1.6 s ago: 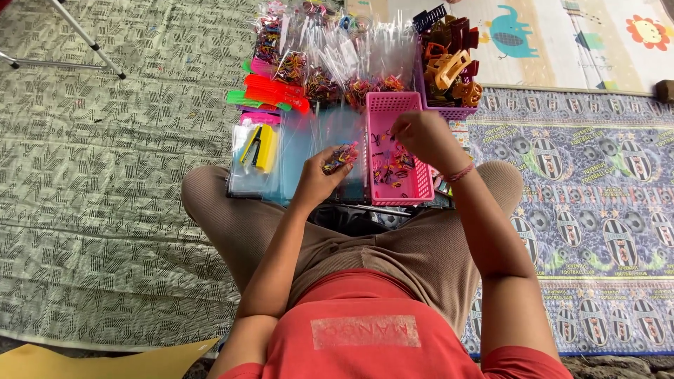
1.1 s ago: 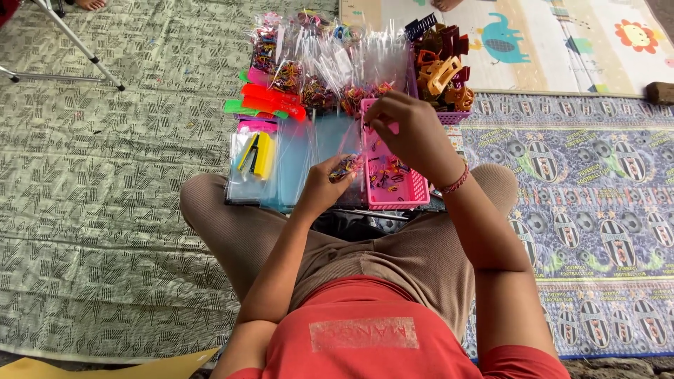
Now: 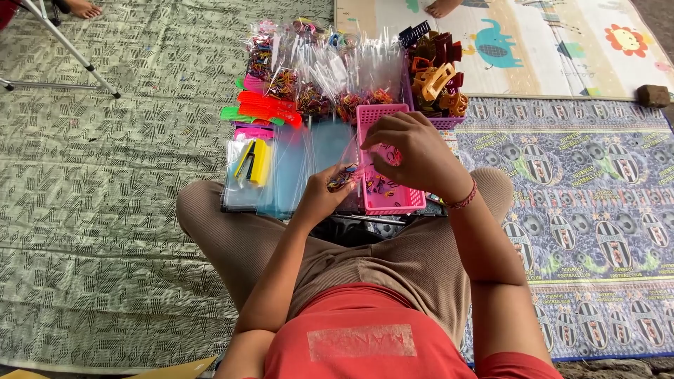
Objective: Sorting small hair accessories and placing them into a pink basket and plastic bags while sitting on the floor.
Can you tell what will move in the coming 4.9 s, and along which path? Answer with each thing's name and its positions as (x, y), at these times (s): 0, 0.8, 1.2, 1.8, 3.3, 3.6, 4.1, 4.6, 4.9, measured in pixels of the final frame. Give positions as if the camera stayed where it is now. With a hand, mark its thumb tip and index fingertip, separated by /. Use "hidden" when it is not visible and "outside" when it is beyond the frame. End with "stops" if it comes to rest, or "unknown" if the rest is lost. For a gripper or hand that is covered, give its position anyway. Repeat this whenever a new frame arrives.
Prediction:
clear plastic bag filled with colorful hair ties: (343, 176) (345, 178) (352, 175) (369, 152) (369, 171) (364, 171) (325, 153) (333, 159) (337, 160)
left hand: (355, 184)/(354, 164) (355, 185)/(355, 182) (348, 177)/(354, 172) (362, 158)/(365, 150) (370, 180)/(369, 169) (361, 178)/(362, 174) (337, 167)/(326, 146) (337, 172)/(332, 147) (342, 174)/(338, 147)
right hand: (372, 155)/(368, 152) (362, 150)/(365, 115) (376, 159)/(371, 157) (392, 152)/(391, 147) (384, 160)/(383, 169) (379, 164)/(381, 166) (385, 188)/(382, 164) (383, 177)/(380, 178) (374, 181)/(370, 159)

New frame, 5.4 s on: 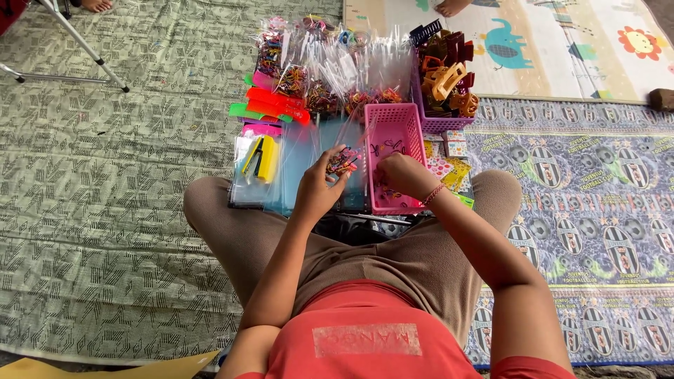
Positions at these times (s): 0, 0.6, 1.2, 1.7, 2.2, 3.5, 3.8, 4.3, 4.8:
clear plastic bag filled with colorful hair ties: (342, 160) (349, 165) (356, 166) (357, 167) (350, 161) (370, 170) (370, 170) (364, 170) (361, 172)
left hand: (347, 174)/(343, 146) (349, 177)/(349, 150) (353, 181)/(355, 155) (355, 181)/(355, 156) (350, 168)/(359, 162) (358, 173)/(361, 173) (369, 179)/(366, 164) (347, 161)/(350, 156) (365, 182)/(364, 175)
right hand: (383, 177)/(382, 179) (415, 119)/(409, 113) (400, 141)/(390, 144) (400, 129)/(390, 129) (398, 141)/(394, 118) (378, 181)/(382, 182) (379, 180)/(384, 184) (375, 182)/(382, 186) (375, 183)/(378, 185)

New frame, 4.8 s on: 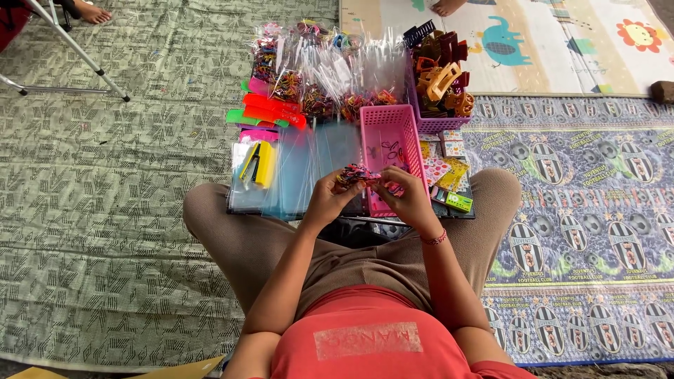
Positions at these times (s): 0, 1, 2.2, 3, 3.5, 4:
clear plastic bag filled with colorful hair ties: (358, 175) (336, 156) (353, 164) (344, 162) stops
left hand: (363, 185)/(362, 178) (343, 169)/(342, 165) (356, 180)/(353, 172) (340, 172)/(341, 160) (341, 173)/(341, 154) (343, 170)/(347, 173)
right hand: (372, 186)/(375, 188) (378, 176)/(373, 173) (384, 177)/(383, 170) (391, 165)/(387, 160) (387, 151)/(386, 145) (380, 149)/(380, 141)

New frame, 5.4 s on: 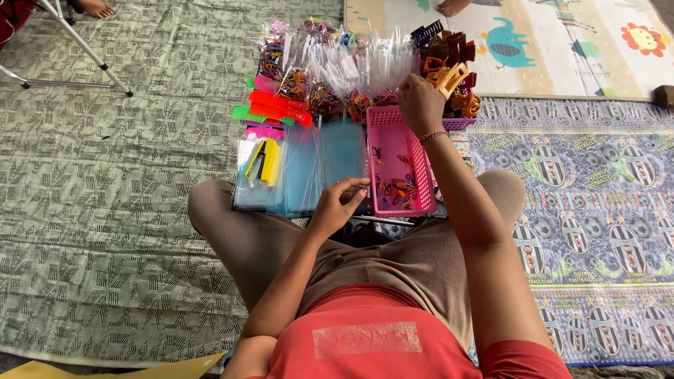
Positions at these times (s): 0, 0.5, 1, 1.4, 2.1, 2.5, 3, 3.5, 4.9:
clear plastic bag: hidden (341, 169) (341, 170) (344, 171) (365, 183) (372, 187) (366, 181) (367, 181) (340, 166)
left hand: (365, 190)/(371, 180) (350, 180)/(348, 166) (346, 175)/(343, 172) (340, 167)/(339, 168) (350, 194)/(355, 197) (337, 197)/(351, 171) (334, 187)/(327, 176) (337, 187)/(328, 172) (314, 178)/(306, 152)
right hand: (401, 93)/(405, 92) (402, 135)/(405, 104) (412, 171)/(416, 149) (411, 174)/(413, 155) (387, 189)/(392, 153) (397, 180)/(395, 178) (408, 178)/(397, 183) (407, 178)/(398, 185) (390, 157)/(385, 157)

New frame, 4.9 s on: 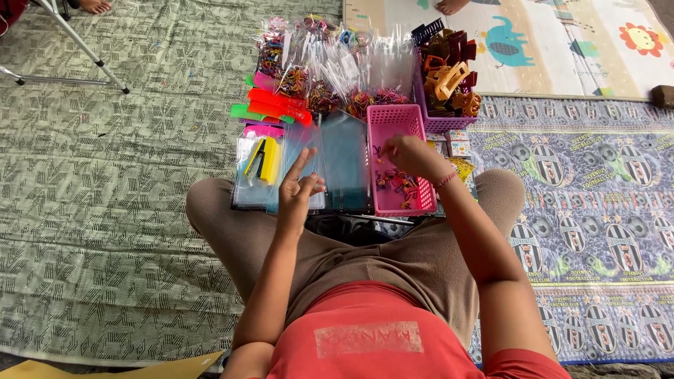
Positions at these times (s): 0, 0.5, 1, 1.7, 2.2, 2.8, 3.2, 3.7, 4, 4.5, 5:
clear plastic bag: (339, 163) (370, 158) (379, 159) (377, 157) (376, 156) (375, 155) (376, 155) (376, 155) (375, 154) (373, 154) (341, 148)
bunch of small colorful hair ties: (398, 183) (395, 191) (396, 195) (390, 194) (388, 193) (388, 193) (386, 186) (386, 176) stops
left hand: (313, 176)/(304, 149) (391, 204)/(348, 155) (398, 211)/(357, 157) (398, 208)/(357, 158) (398, 207)/(356, 157) (398, 208)/(356, 158) (397, 207)/(354, 157) (397, 207)/(353, 156) (397, 207)/(353, 158) (397, 208)/(353, 159) (316, 175)/(311, 145)
right hand: (389, 155)/(384, 155) (395, 181)/(389, 180) (405, 173)/(406, 176) (387, 195)/(386, 173) (404, 168)/(405, 168) (408, 196)/(412, 198) (398, 190)/(393, 203) (395, 195)/(389, 207) (395, 167)/(389, 168) (396, 177)/(391, 154) (395, 172)/(386, 159)

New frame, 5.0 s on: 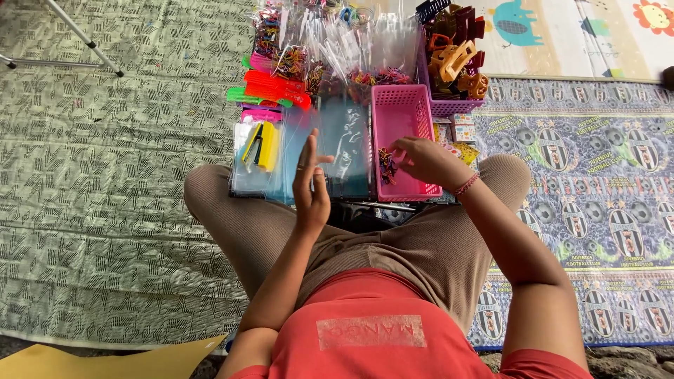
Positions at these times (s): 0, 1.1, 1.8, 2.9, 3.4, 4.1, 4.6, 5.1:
clear plastic bag: (343, 139) (338, 152) (376, 148) (378, 146) (351, 143) (342, 120) (358, 137) (356, 142)
bunch of small colorful hair ties: (388, 163) (399, 151) (408, 122) hidden hidden (341, 111) hidden hidden
left hand: (317, 167)/(313, 135) (323, 150)/(347, 139) (391, 135)/(402, 112) (396, 131)/(394, 109) (359, 125)/(364, 94) (341, 127)/(332, 90) (376, 159)/(348, 116) (374, 161)/(345, 120)
right hand: (399, 164)/(389, 150) (397, 159)/(391, 150) (402, 127)/(400, 117) (411, 120)/(398, 108) (399, 166)/(392, 154) (402, 185)/(392, 160) (403, 176)/(397, 176) (397, 182)/(387, 193)

